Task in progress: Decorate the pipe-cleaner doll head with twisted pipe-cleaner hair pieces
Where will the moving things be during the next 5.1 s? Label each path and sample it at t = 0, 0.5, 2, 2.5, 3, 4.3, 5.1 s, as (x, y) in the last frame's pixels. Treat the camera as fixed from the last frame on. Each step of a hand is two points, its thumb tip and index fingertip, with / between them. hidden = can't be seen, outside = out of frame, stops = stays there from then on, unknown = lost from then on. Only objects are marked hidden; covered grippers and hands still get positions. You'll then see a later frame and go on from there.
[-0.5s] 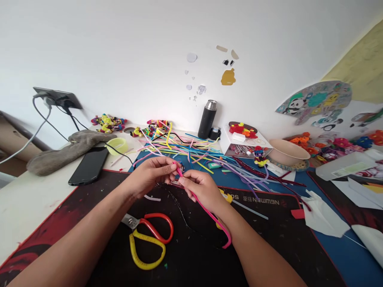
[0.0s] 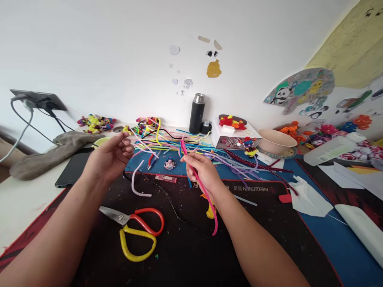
long pink pipe cleaner: (202, 187) (199, 193) (196, 196) (196, 198) (195, 197) (196, 195) (193, 197)
short red pipe-cleaner piece: (150, 160) (150, 160) (150, 160) (146, 155) (141, 150) (173, 172) (171, 177)
left hand: (129, 133)/(127, 135) (168, 159)/(168, 162) (141, 145)/(141, 150) (151, 156)/(148, 160) (148, 147)/(141, 153) (176, 170)/(174, 168) (177, 170)/(170, 166)
right hand: (183, 156)/(182, 162) (173, 164)/(174, 171) (169, 166)/(168, 172) (169, 167)/(167, 173) (168, 167)/(166, 173) (176, 160)/(180, 164) (170, 165)/(173, 169)

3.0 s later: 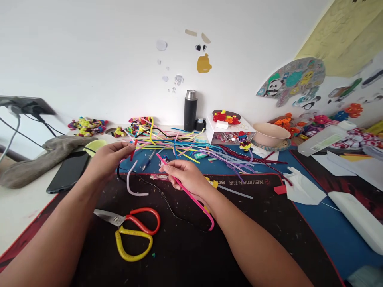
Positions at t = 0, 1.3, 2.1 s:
short red pipe-cleaner piece: (133, 150) (166, 170) (163, 175)
left hand: (140, 147)/(134, 154) (169, 169)/(168, 166) (170, 168)/(164, 164)
right hand: (161, 166)/(160, 172) (169, 158)/(173, 162) (162, 164)/(166, 167)

